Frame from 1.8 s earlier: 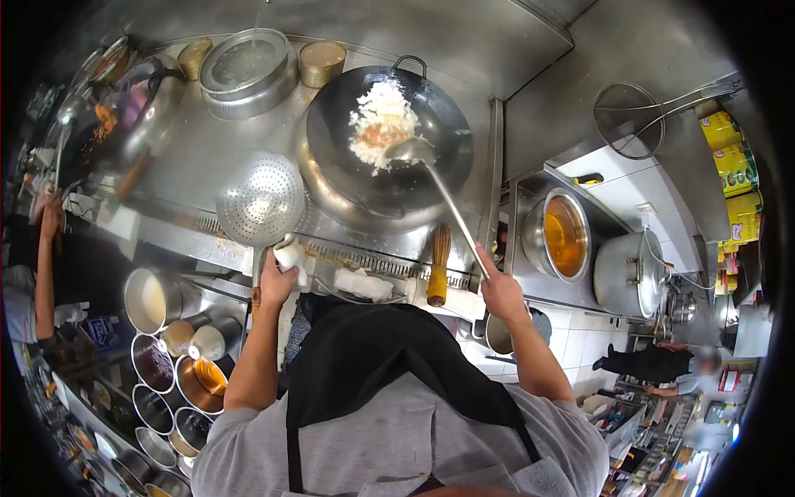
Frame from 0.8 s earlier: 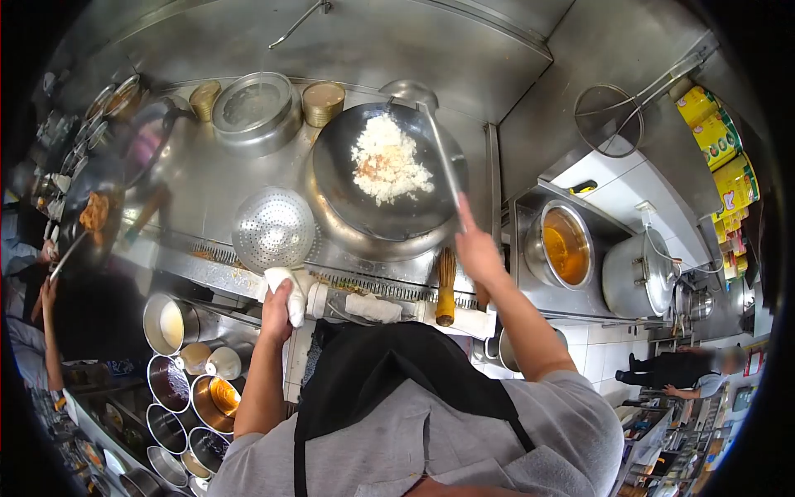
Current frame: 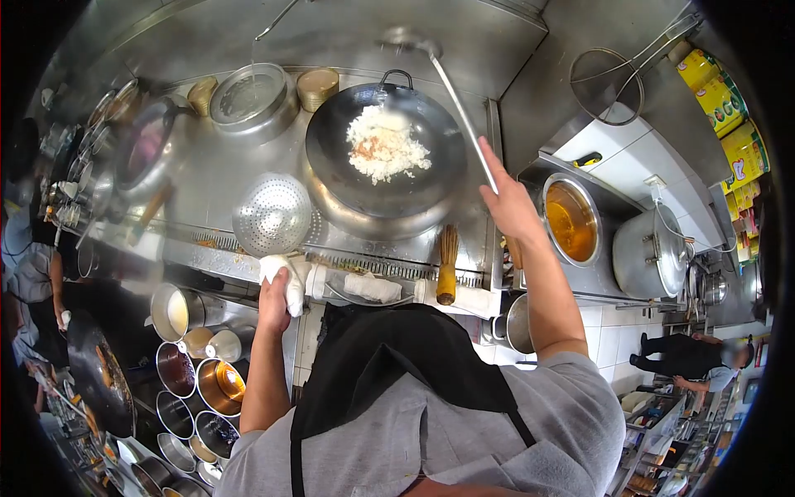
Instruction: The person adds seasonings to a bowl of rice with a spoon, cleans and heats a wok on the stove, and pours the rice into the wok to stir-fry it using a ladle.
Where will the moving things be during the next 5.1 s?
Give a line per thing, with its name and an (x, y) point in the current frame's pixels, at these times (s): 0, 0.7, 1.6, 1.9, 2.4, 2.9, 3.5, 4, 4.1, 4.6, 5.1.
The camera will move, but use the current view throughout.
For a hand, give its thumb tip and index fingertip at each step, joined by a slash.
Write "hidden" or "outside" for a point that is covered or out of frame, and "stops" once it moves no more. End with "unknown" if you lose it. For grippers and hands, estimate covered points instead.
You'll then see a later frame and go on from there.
long metal ladle with wooden handle: (456, 104) (442, 99) (425, 164) (431, 119) (433, 137) (417, 145) (412, 170) (421, 199) (431, 181) (446, 180) (426, 228)
folded white cloth: (286, 278) (305, 262) (373, 215) (371, 215) (371, 215) (371, 217) (372, 217) (374, 217) (373, 218) (374, 219) (378, 226)
left hand: (284, 270)/(287, 266) (304, 251)/(316, 255) (376, 204)/(379, 209) (375, 203)/(378, 210) (376, 202)/(378, 211) (376, 203)/(378, 214) (376, 202)/(379, 215) (376, 202)/(379, 213) (375, 204)/(377, 215) (379, 199)/(382, 211) (381, 217)/(381, 218)
right hand: (484, 191)/(486, 143) (470, 191)/(473, 143) (464, 225)/(448, 188) (482, 202)/(467, 154) (474, 205)/(465, 165) (452, 205)/(442, 168) (453, 238)/(436, 197) (457, 254)/(445, 218) (466, 258)/(457, 216) (477, 262)/(469, 218) (482, 296)/(464, 259)

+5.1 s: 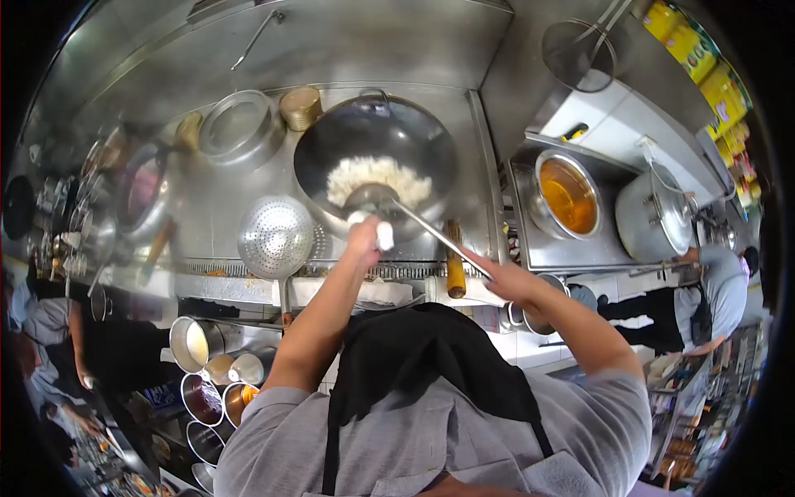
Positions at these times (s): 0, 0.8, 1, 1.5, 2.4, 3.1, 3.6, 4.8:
long metal ladle with wooden handle: (424, 225) (445, 207) (433, 228) (380, 189) (402, 76) (381, 88) (359, 106) (434, 107)
black two-handled wok: (375, 163) (368, 193) (373, 164) (373, 163) (374, 184) (374, 154) stops
folded white cloth: (378, 230) (359, 300) (365, 233) (359, 229) (353, 263) (358, 234) (495, 207) (324, 254)
left hand: (379, 221)/(379, 222) (363, 289)/(360, 286) (367, 224)/(371, 226) (361, 220)/(364, 223) (362, 252)/(362, 250) (370, 216)/(369, 224) (482, 249)/(480, 215) (318, 236)/(327, 246)
right hand: (489, 283)/(465, 249) (500, 275)/(479, 238) (496, 286)/(476, 248) (460, 225)/(429, 240) outside (371, 18)/(384, 22) (322, 62)/(336, 67) (430, 40)/(435, 56)

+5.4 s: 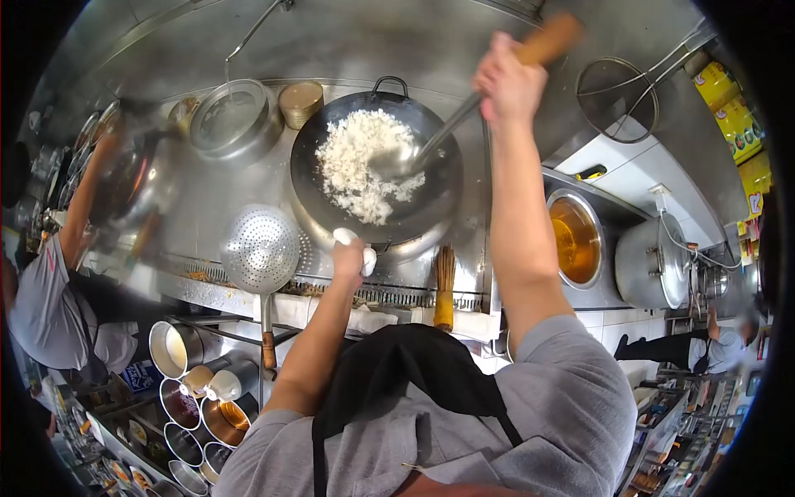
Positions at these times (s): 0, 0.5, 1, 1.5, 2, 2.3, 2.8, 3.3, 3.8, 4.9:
long metal ladle with wooden handle: (452, 122) (398, 129) (392, 119) (392, 162) (383, 168) (426, 145) (433, 72) (418, 109) (403, 150) (431, 153)
black two-handled wok: (375, 168) (368, 164) (367, 166) (361, 184) (355, 195) (344, 232) (360, 192) (373, 180) stops
folded white cloth: (359, 251) (353, 250) (350, 248) (351, 262) (348, 271) (343, 306) (354, 259) (276, 392) (266, 343) (326, 299)
left hand: (362, 241)/(361, 238) (360, 241)/(360, 243) (356, 236)/(354, 233) (357, 257)/(357, 257) (355, 267)/(355, 266) (349, 296)/(349, 294) (360, 255)/(361, 255) (264, 380)/(272, 373) (282, 357)/(273, 323) (330, 285)/(335, 282)
right hand: (497, 41)/(498, 64) (411, 69)/(417, 81) (402, 41)/(411, 57) (403, 73)/(411, 85) (392, 71)/(398, 87) outside outside (342, 15)/(360, 38) (374, 61)/(383, 88) (435, 51)/(450, 63)

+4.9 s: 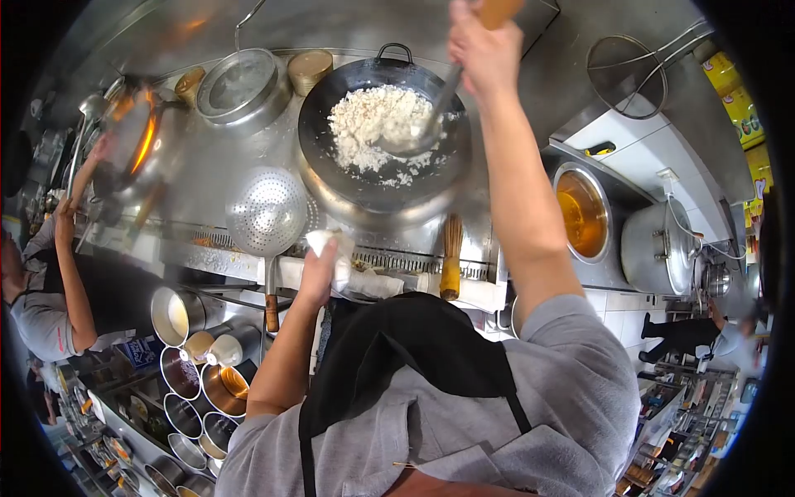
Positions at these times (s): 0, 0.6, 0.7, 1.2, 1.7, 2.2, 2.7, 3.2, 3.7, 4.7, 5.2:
long metal ladle with wooden handle: (445, 99) (451, 100) (468, 80) (392, 110) (406, 56) (481, 92) (426, 150) (417, 147) (395, 126) (378, 98) (411, 95)
black two-handled wok: (384, 135) (385, 130) (384, 125) (377, 120) (376, 123) (356, 168) (345, 160) (347, 154) (351, 146) (362, 126) (368, 128)
folded white cloth: (333, 255) (373, 211) (373, 210) (369, 209) (369, 211) (341, 248) (352, 232) (355, 224) (357, 219) (364, 208) (366, 209)
left hand: (337, 240)/(342, 238) (379, 195)/(378, 200) (379, 200)/(376, 203) (379, 195)/(374, 197) (379, 202)/(376, 201) (348, 236)/(349, 235) (359, 223)/(360, 224) (363, 213)/(366, 216) (365, 215)/(366, 216) (368, 202)/(368, 201) (368, 201)/(367, 202)
right hand: (450, 5)/(464, 17) (490, 31)/(489, 39) (515, 12)/(512, 22) (393, 70)/(404, 89) outside/(414, 9) (591, 1)/(591, 26) (472, 53)/(479, 69) (458, 43)/(467, 55) (416, 36)/(427, 43) (365, 59)/(379, 68) (366, 35)/(383, 51)

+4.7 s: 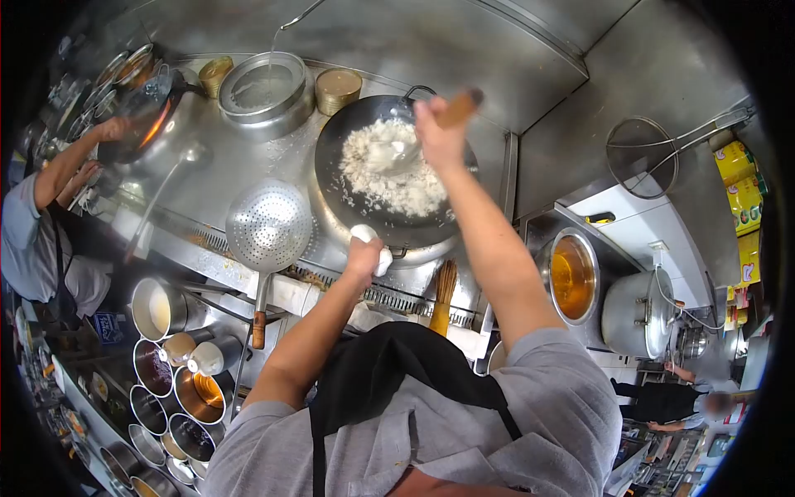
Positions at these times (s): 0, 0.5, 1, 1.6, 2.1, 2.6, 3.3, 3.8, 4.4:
long metal ladle with wooden handle: (416, 147) (457, 159) (419, 183) (443, 149) (418, 169) (525, 185) (509, 149) (422, 174) (490, 132)
black two-handled wok: (394, 170) (397, 173) (399, 177) (402, 174) (404, 177) (414, 175) (410, 173) stops
right hand: (412, 104)/(423, 116) (430, 87)/(440, 106) (434, 119)/(441, 137) (435, 108)/(444, 125) (400, 134)/(413, 143) (574, 120)/(568, 135) (565, 106)/(554, 119) (434, 138)/(440, 158) (523, 95)/(524, 108)

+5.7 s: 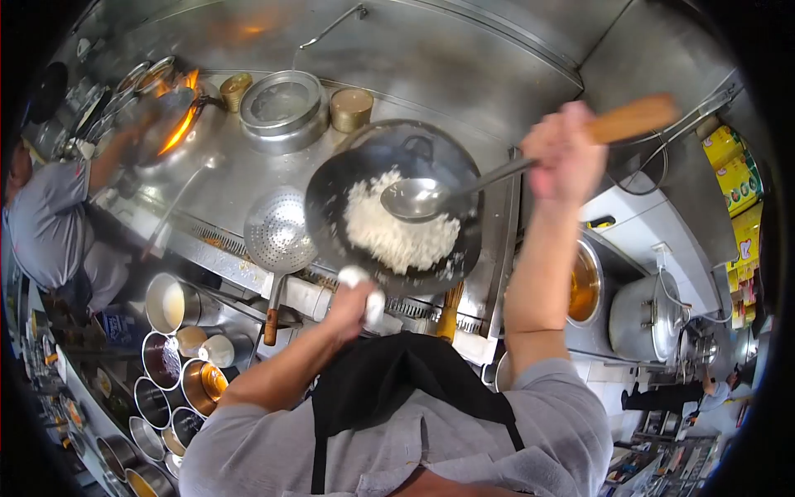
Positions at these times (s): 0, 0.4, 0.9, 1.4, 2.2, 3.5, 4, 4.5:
long metal ladle with wooden handle: (497, 174) (462, 153) (454, 163) (453, 148) (427, 157) (424, 165) (451, 190) (460, 169)
black two-handled wok: (393, 216) (394, 214) (391, 219) (396, 210) (409, 182) stops
folded white cloth: (365, 294) (357, 304) (351, 312) (364, 296) (286, 317) (287, 316) (300, 298) (372, 267)
left hand: (376, 278)/(377, 274) (363, 299)/(362, 289) (364, 310)/(364, 301) (375, 285)/(376, 281) (288, 308)/(288, 306) (297, 315)/(294, 304) (312, 299)/(307, 288) (373, 246)/(378, 257)
right hand: (572, 105)/(565, 123) (510, 89)/(508, 104) (524, 89)/(518, 101) (483, 78)/(487, 89) (435, 125)/(440, 141) (397, 132)/(411, 142) (448, 144)/(453, 161) (483, 123)/(482, 134)

